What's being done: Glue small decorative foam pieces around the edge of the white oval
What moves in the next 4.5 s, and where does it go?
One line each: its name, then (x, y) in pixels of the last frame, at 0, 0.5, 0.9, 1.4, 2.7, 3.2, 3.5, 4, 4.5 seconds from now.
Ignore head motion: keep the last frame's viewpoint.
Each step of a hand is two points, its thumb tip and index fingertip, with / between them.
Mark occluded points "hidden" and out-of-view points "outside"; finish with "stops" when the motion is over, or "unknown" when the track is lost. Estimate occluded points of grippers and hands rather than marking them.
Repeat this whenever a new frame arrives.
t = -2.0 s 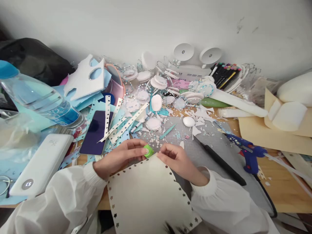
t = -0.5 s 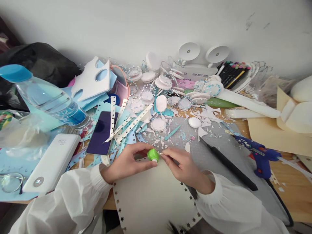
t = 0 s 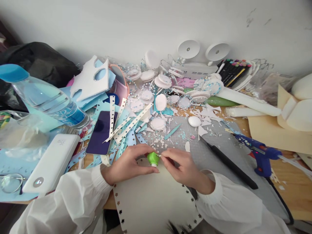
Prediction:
green craft punch: (154, 159) (151, 160) (152, 161) hidden hidden hidden (153, 151) (147, 157) (152, 143)
cream sheet with star-punched edges: (155, 200) (154, 201) (158, 205) (157, 228) (167, 203) (166, 199) (169, 196) (175, 203) (172, 213)
left hand: (158, 170)/(156, 156) (158, 168)/(155, 159) (159, 163)/(154, 158) (154, 175)/(153, 180) (155, 160)/(151, 166) (153, 157)/(149, 163) (159, 154)/(156, 149) (148, 161)/(152, 139) (156, 149)/(159, 134)
right hand: (164, 158)/(163, 165) (161, 159)/(159, 163) (185, 162)/(173, 149) (150, 162)/(157, 173) (144, 151)/(150, 156) (147, 147)/(149, 155) (156, 150)/(153, 144) (181, 160)/(181, 163) (177, 170)/(173, 174)

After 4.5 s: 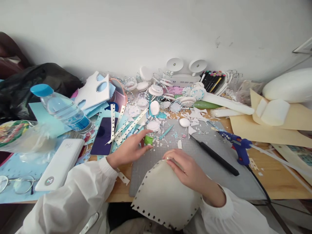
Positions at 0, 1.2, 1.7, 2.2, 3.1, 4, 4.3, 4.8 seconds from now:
green craft punch: (148, 140) (104, 135) (112, 108) (108, 108) (123, 115) stops
cream sheet with star-punched edges: (166, 194) (139, 125) (92, 84) (99, 91) (98, 94) stops
white foam oval with decorated edge: (154, 125) (154, 125) (154, 125) (154, 125) (154, 125) (148, 140) (145, 145) (146, 149)
left hand: (152, 146)/(154, 133) (111, 129)/(109, 135) (105, 95)/(110, 96) (102, 96)/(107, 96) (125, 127)/(128, 122) (146, 142)/(143, 120) (148, 148)/(146, 129) (146, 163)/(145, 130)
right hand: (169, 161)/(166, 164) (185, 131)/(183, 119) (224, 164)/(225, 161) (233, 187)/(233, 181) (195, 157)/(189, 155) (160, 135)/(154, 132) (166, 140)/(159, 135) (171, 131)/(165, 133)

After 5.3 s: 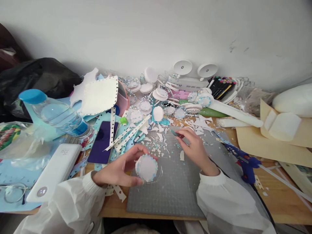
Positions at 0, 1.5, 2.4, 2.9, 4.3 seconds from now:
white foam oval with decorated edge: (147, 168) (158, 178) stops
teal tweezers: (175, 134) (177, 149) (177, 153) (175, 153) (157, 186)
left hand: (145, 184)/(149, 156) (142, 146)/(147, 142) (154, 156)/(155, 153) (152, 156)/(154, 157) (153, 161)/(141, 174)
right hand: (178, 137)/(174, 134) (173, 149)/(170, 148) (174, 154)/(179, 154) (172, 155)/(177, 154) (156, 174)/(148, 178)

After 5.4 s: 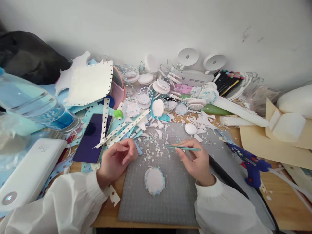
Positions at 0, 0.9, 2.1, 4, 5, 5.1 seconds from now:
teal tweezers: (185, 148) (180, 146) (172, 156) (135, 188) (138, 186) (139, 185)
blue hot glue gun: (250, 162) (250, 162) (250, 162) hidden (190, 148) (190, 149)
left hand: (129, 148)/(132, 155) (140, 149)/(143, 156) (151, 161)/(149, 165) (147, 168)/(131, 174) (153, 171)/(134, 174) (153, 171)/(135, 174)
right hand: (176, 149)/(178, 149) (178, 146)/(182, 148) (171, 157)/(175, 159) unknown

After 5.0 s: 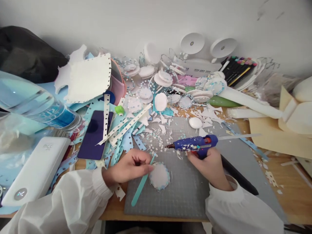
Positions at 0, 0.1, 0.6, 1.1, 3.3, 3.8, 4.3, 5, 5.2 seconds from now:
white foam oval with decorated edge: (159, 175) (159, 175) (159, 175) (159, 175) (159, 175) (159, 175) (159, 173) (168, 170) (168, 169)
teal tweezers: (142, 182) (143, 182) (144, 181) (144, 181) (146, 186) (156, 184) (194, 139) (197, 150) (197, 151)
blue hot glue gun: (196, 144) (196, 144) (192, 149) (192, 149) (262, 160) stops
left hand: (157, 167)/(138, 170) (157, 168)/(139, 170) (157, 168)/(139, 171) (156, 169)/(138, 172) (154, 164)/(149, 178) (153, 155)/(138, 170) (159, 192)/(161, 161) (158, 178)/(169, 161) (158, 179)/(168, 162)
right hand: (189, 151)/(198, 161) (189, 152)/(198, 162) (187, 156)/(193, 162) (187, 155)/(191, 162) unknown

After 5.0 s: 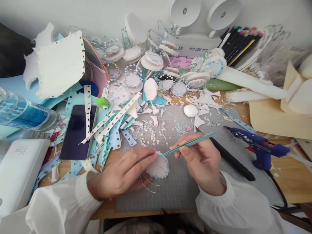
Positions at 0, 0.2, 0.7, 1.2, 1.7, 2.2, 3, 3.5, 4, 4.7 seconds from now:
white foam oval with decorated edge: (158, 166) (158, 165) (158, 164) (158, 164) (158, 163) (158, 164) (156, 166) (156, 170) (153, 179) (154, 179)
teal tweezers: (188, 144) (188, 144) (187, 144) (188, 143) (191, 147) (190, 148) (182, 142) (194, 129) (178, 139) (181, 134)
left hand: (147, 175)/(157, 157) (147, 177)/(156, 158) (147, 175)/(156, 159) (147, 174)/(155, 159) (147, 176)/(154, 160) (146, 176)/(153, 160) (148, 177)/(155, 161) (150, 181)/(156, 162) (155, 197)/(158, 162) (133, 158)/(143, 150)
right hand: (182, 147)/(181, 146) (180, 147)/(180, 147) (180, 146)/(178, 147) (180, 146)/(179, 146) (181, 148)/(179, 148) (179, 151)/(178, 148) (176, 145)/(176, 141) (186, 129)/(190, 127) (167, 140)/(167, 139) (171, 135)/(174, 135)

